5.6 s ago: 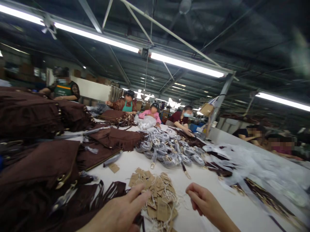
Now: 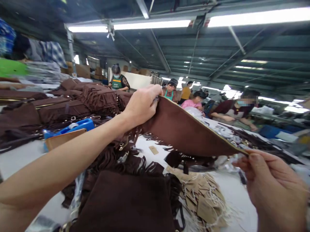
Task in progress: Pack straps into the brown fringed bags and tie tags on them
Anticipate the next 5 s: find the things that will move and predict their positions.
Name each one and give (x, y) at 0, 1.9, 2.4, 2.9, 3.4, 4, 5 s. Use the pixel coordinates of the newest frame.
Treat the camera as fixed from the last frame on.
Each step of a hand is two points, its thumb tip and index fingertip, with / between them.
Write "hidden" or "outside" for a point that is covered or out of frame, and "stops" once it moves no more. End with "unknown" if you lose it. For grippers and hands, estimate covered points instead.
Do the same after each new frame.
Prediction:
brown fringed bag: (184, 132) (147, 141) stops
coiled strap in plastic wrap: hidden hidden (219, 160) (219, 165) (178, 172) (165, 144) (153, 207)

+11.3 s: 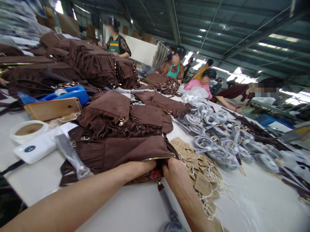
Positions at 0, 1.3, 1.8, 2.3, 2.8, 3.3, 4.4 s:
brown fringed bag: (128, 155) (126, 154) (119, 158) (123, 156) (123, 153) (123, 153) hidden
right hand: (168, 165)/(163, 165) (163, 160)/(158, 159) (175, 148)/(172, 155) (180, 148)/(171, 151) (169, 157)/(164, 159) (172, 156)/(166, 154) unknown

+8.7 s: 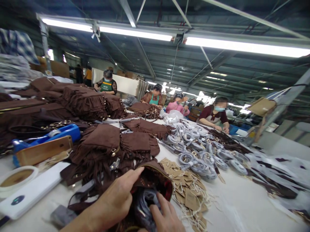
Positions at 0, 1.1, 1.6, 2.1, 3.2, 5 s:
brown fringed bag: (133, 193) (132, 195) (134, 193) (134, 193) (125, 193) hidden
left hand: (125, 195)/(145, 171) outside outside (92, 230)/outside unknown

